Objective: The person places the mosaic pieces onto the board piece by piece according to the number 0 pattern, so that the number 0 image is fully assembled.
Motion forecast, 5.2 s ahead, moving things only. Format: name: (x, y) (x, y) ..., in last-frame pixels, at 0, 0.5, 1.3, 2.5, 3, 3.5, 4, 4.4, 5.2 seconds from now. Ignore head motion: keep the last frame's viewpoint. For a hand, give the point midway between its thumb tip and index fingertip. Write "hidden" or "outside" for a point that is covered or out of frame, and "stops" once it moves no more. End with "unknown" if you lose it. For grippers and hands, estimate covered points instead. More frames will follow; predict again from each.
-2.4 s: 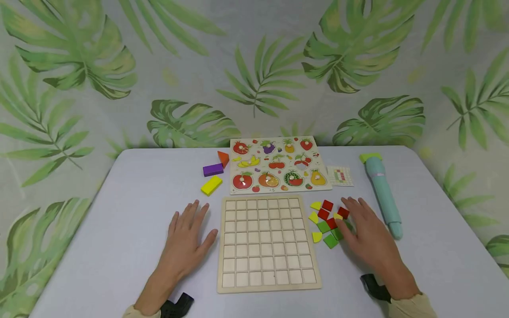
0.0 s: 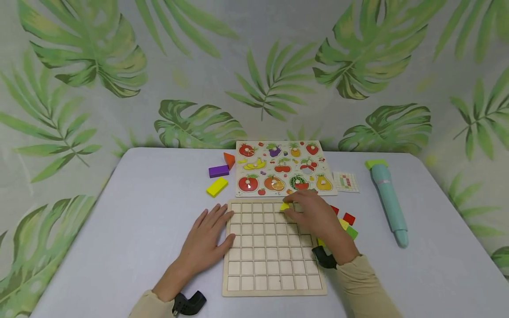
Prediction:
yellow quarter-circle mosaic piece: (284, 207) (263, 214) (259, 218) stops
red square mosaic piece: (335, 210) (335, 210) (335, 210) (335, 210) (335, 210) (334, 209) (329, 207) (310, 206) (272, 214)
right hand: (287, 208) (266, 214) (262, 219) (307, 208) (326, 205) (334, 209) (330, 208) (312, 206) (273, 215)

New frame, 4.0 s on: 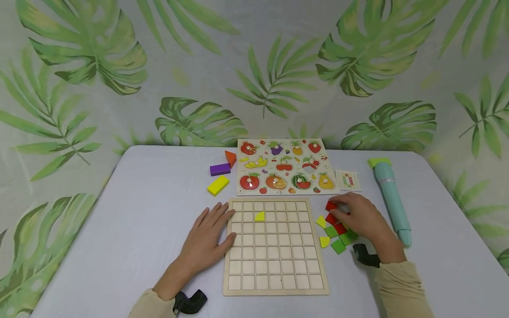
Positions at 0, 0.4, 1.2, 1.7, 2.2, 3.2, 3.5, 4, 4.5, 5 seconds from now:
red square mosaic piece: (331, 206) (312, 205) (273, 213) stops
yellow quarter-circle mosaic piece: (321, 222) (321, 222) (321, 222) (321, 222) (321, 221) (321, 219) (322, 218) (321, 216) (303, 214) (284, 215)
right hand: (332, 207) (314, 205) (275, 214) (272, 217) (278, 216) (319, 217) (321, 219) (321, 216) (305, 214) (285, 215)

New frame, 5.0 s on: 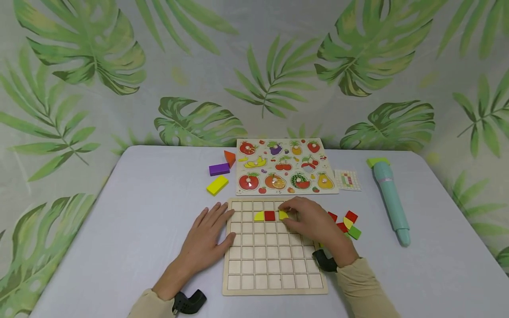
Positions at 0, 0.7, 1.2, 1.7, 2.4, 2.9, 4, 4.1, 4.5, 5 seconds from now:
red square mosaic piece: (332, 216) (332, 216) (332, 216) (330, 216) (331, 215) (312, 215) (282, 227) stops
right hand: (284, 215) (290, 216) (313, 212) (329, 214) (330, 216) (313, 216) (283, 229) (283, 228) (296, 227) (329, 221)

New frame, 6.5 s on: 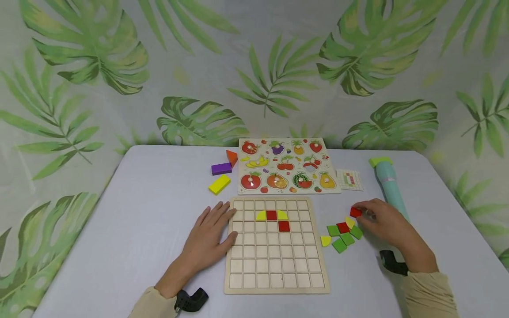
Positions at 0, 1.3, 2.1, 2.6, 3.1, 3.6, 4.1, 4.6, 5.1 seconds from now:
red square mosaic piece: (355, 212) (296, 226) (285, 238) stops
right hand: (356, 214) (299, 227) (289, 241) (293, 238) (314, 227) (338, 222) (341, 224) stops

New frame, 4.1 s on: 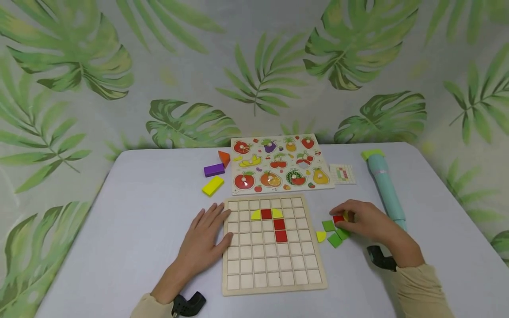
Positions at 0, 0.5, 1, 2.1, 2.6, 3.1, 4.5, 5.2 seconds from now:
red square mosaic piece: (338, 219) (339, 220) (337, 219) (292, 239) (283, 250) stops
right hand: (336, 219) (342, 220) (339, 220) (294, 241) (285, 251) (294, 241) (345, 216) (343, 216)

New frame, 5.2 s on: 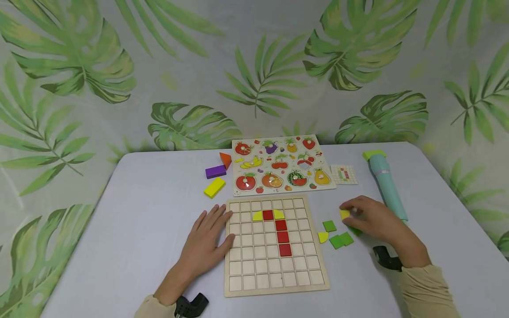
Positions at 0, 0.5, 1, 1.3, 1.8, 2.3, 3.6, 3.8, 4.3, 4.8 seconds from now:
yellow quarter-circle mosaic piece: (344, 214) (343, 213) (317, 219) (302, 232) (289, 277) (290, 275) (286, 264) stops
right hand: (344, 216) (342, 215) (318, 221) (302, 235) (287, 254) (287, 276) (303, 243) (315, 231) (329, 223) (328, 225)

